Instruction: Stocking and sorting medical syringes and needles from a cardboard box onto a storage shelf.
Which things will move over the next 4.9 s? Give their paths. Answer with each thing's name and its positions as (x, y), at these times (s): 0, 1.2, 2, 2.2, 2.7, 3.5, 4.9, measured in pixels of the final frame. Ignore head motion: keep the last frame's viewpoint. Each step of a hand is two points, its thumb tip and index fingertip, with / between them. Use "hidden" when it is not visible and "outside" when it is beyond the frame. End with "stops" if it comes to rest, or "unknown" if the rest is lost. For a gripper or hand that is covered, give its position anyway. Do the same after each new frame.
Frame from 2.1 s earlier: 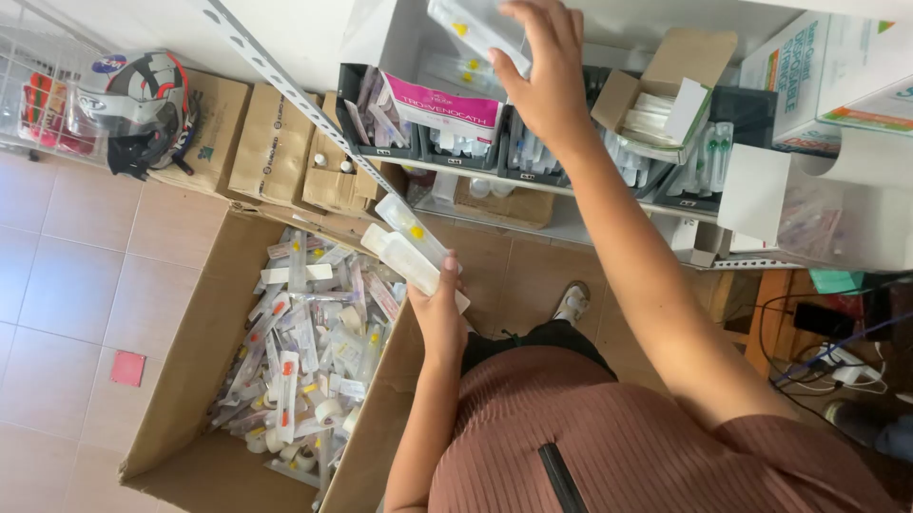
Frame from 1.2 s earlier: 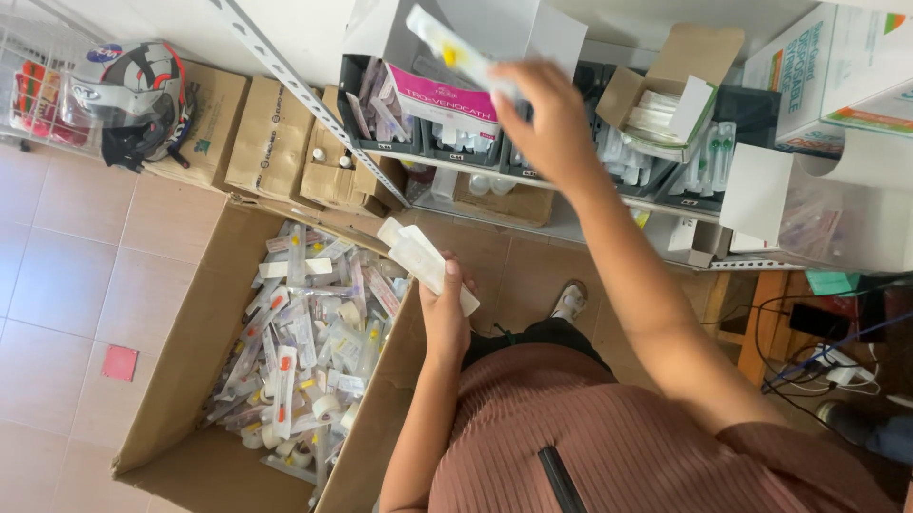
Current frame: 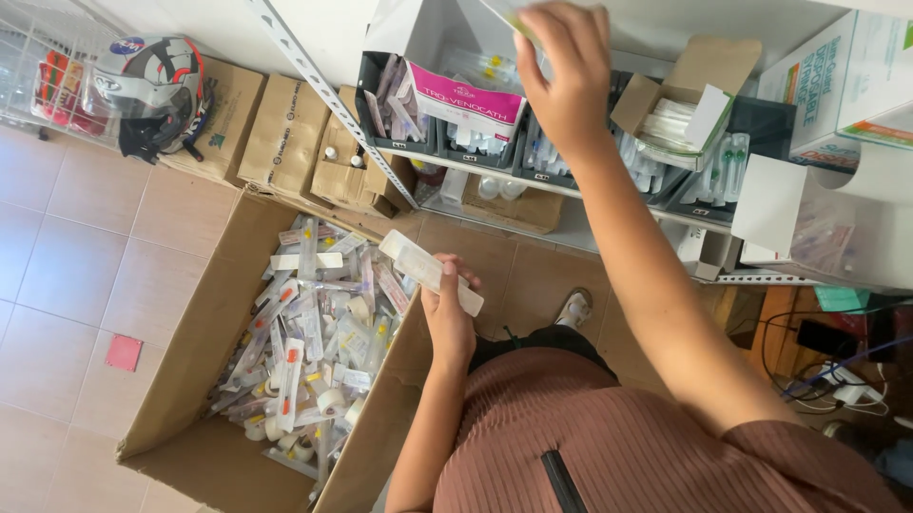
white-backed cannula packet: (429, 272) (413, 287) (483, 44) (463, 74) hidden hidden hidden
left hand: (450, 265)/(454, 259) (417, 269)/(435, 255) (430, 279)/(421, 257) (396, 286)/(384, 265) (336, 275)/(302, 264) (331, 258)/(332, 246) (355, 292)/(345, 281)
right hand: (521, 31)/(525, 8) (494, 161)/(496, 137) (519, 82)/(533, 45) (483, 152)/(485, 117) (424, 302)/(407, 285) (449, 314)/(427, 295) (451, 310)/(432, 295)

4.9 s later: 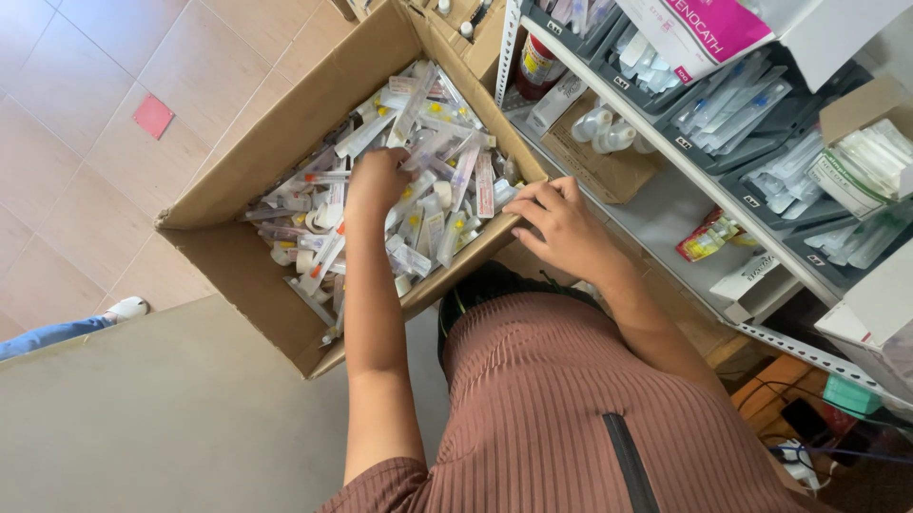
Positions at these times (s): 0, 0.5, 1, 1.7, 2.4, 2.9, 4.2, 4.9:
bunch of yellow-capped cannula packets: hidden hidden hidden (463, 229) (515, 193) (493, 199) (498, 216) (517, 195)
left hand: (413, 175)/(408, 159) (379, 168)/(373, 147) (396, 164)/(377, 148) (450, 209)/(439, 174) (431, 178)/(418, 162) (472, 227)/(459, 170) (434, 225)/(422, 213) (380, 227)/(359, 199)
right hand: (516, 235)/(507, 212) (517, 229)/(512, 207) (518, 227)/(519, 208) (466, 248)/(461, 204) (492, 216)/(500, 195) (484, 225)/(490, 194) (479, 232)/(476, 213) (493, 223)/(501, 197)

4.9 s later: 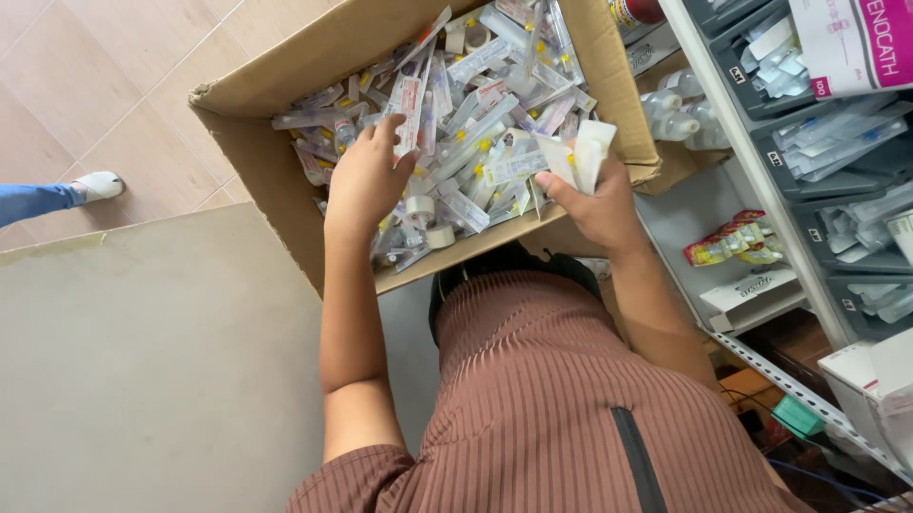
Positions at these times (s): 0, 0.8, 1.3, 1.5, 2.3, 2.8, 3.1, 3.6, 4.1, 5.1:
bunch of yellow-capped cannula packets: (576, 157) (606, 164) (596, 166) (605, 162) (569, 156) (579, 154) (576, 153) (623, 152) (628, 156) (632, 157)
left hand: (416, 157)/(399, 119) (546, 198)/(553, 163) (496, 188)/(494, 143) (485, 165)/(486, 148) (555, 155)/(533, 136) (511, 115)/(504, 117) (535, 152)/(535, 136) (539, 177)/(542, 167) (420, 133)/(409, 101) (482, 150)/(486, 138)
right hand: (542, 183)/(557, 155) (547, 182)/(557, 154) (538, 180)/(559, 151) (545, 176)/(569, 152) (530, 195)/(564, 128) (539, 176)/(568, 130) (536, 180)/(569, 124) (564, 165)/(591, 130) (567, 165)/(590, 132) (569, 165)/(599, 127)

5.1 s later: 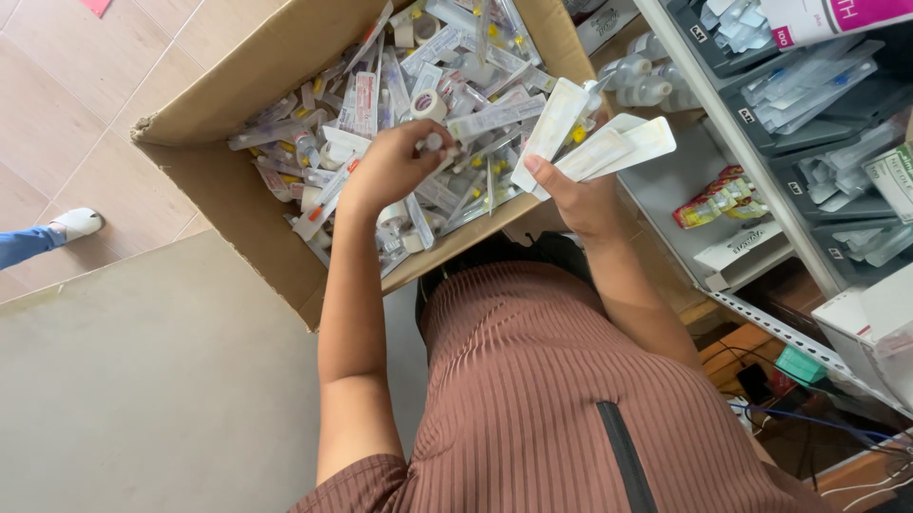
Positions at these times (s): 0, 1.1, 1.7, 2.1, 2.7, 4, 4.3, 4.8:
bunch of yellow-capped cannula packets: (592, 141) (611, 144) (572, 141) (600, 138) (579, 149) (604, 152) (605, 152) (594, 149)
left hand: (444, 157)/(445, 143) (491, 165)/(474, 147) (521, 202)/(534, 107) (502, 191)/(473, 190) (495, 187)/(495, 157) (478, 227)/(491, 200) (498, 194)/(500, 186) (486, 164)/(486, 147)
right hand: (530, 160)/(554, 116) (555, 164)/(593, 110) (522, 174)/(548, 121) (547, 165)/(595, 110) (534, 183)/(576, 127) (553, 174)/(600, 113) (551, 175)/(593, 119) (537, 187)/(540, 145)

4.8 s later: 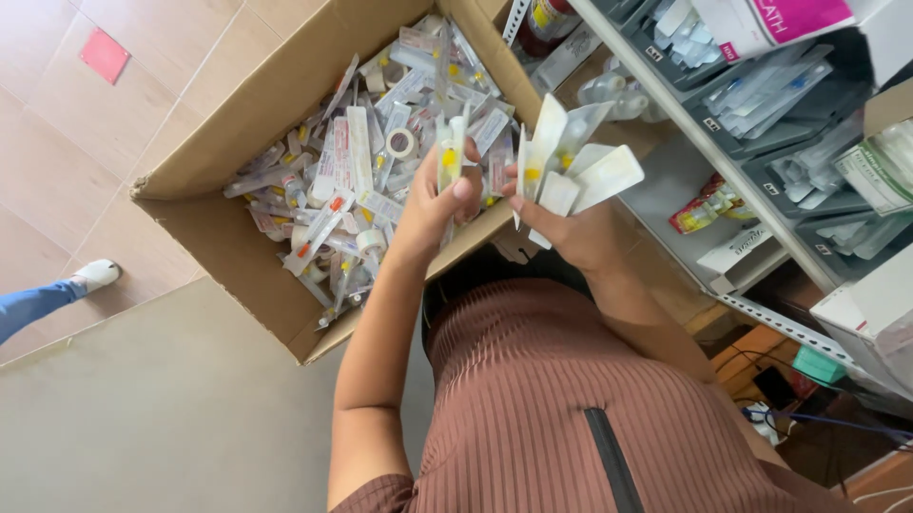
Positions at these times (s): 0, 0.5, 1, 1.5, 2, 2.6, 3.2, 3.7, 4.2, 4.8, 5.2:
bunch of yellow-capped cannula packets: (571, 164) (546, 172) (567, 171) (555, 178) (516, 185) (516, 195) (536, 187) (513, 194) (509, 194) (515, 206) (509, 193)
yellow-capped cannula packet: hidden hidden hidden (666, 176) outside outside outside outside outside hidden hidden
yellow-capped cannula packet: hidden hidden hidden hidden hidden (637, 122) outside outside hidden hidden hidden
yellow-capped cannula packet: hidden hidden hidden hidden hidden hidden (552, 170) (609, 129) outside hidden hidden
yellow-capped cannula packet: hidden hidden hidden hidden hidden hidden hidden (520, 170) (518, 168) outside outside
left hand: (472, 182)/(473, 167) (579, 221)/(543, 145) (574, 177)/(579, 143) (561, 164)/(562, 139) (517, 174)/(526, 148) (521, 175)/(524, 150) (534, 171)/(533, 144) (516, 176)/(511, 144) (513, 172)/(503, 143) (514, 179)/(513, 155) (498, 169)/(500, 150)
right hand: (519, 201)/(521, 163) (526, 205)/(539, 152) (570, 235)/(620, 144) (655, 194)/(671, 173) (665, 73)/(689, 49) (633, 152)/(649, 146) (562, 211)/(568, 173) (628, 152)/(635, 136) (592, 152)/(602, 122) (734, 15)/outside (560, 202)/(565, 162)

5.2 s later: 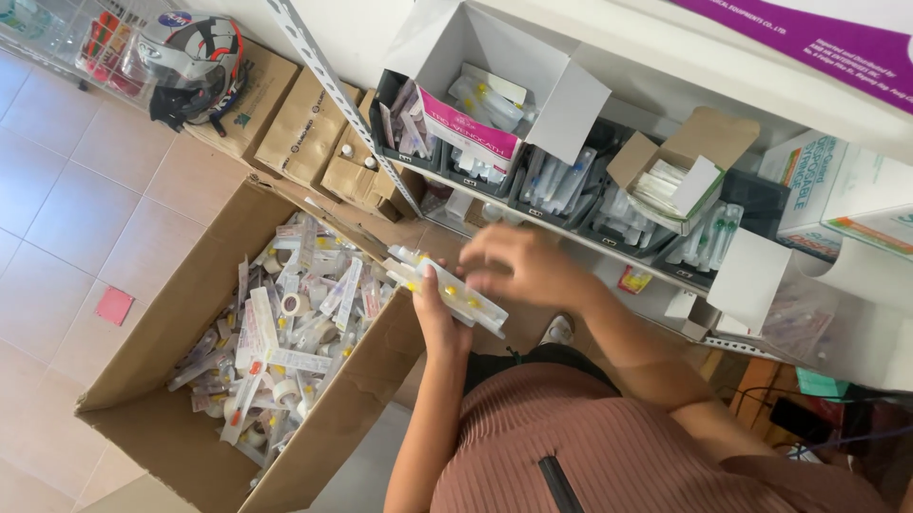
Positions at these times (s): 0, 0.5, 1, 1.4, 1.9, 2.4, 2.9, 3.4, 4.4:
bunch of yellow-capped cannula packets: (447, 289) (456, 291) (433, 297) (432, 295) (430, 288) (421, 289) (431, 290) stops
yellow-capped cannula packet: hidden (471, 270) (479, 142) (491, 102) hidden hidden hidden hidden hidden
yellow-capped cannula packet: hidden hidden hidden hidden (469, 254) (488, 96) hidden hidden hidden
yellow-capped cannula packet: hidden hidden hidden hidden (426, 280) (424, 279) (448, 254) (487, 99) hidden
yellow-capped cannula packet: hidden hidden hidden hidden hidden hidden (459, 285) (449, 290) (485, 106)
left hand: (429, 274)/(430, 259) (450, 265)/(452, 253) (424, 275)/(416, 265) (420, 273)/(414, 265) (426, 270)/(432, 263) (412, 281)/(422, 263) (422, 270)/(432, 254) (419, 277)/(420, 263) (432, 277)/(431, 265)
right hand: (470, 286)/(465, 255) (486, 270)/(476, 254) (512, 165)/(508, 162) (482, 167)/(481, 155) (477, 269)/(471, 257) (472, 157)/(475, 145) (469, 266)/(460, 249) (491, 172)/(493, 154) (471, 199)/(468, 180)

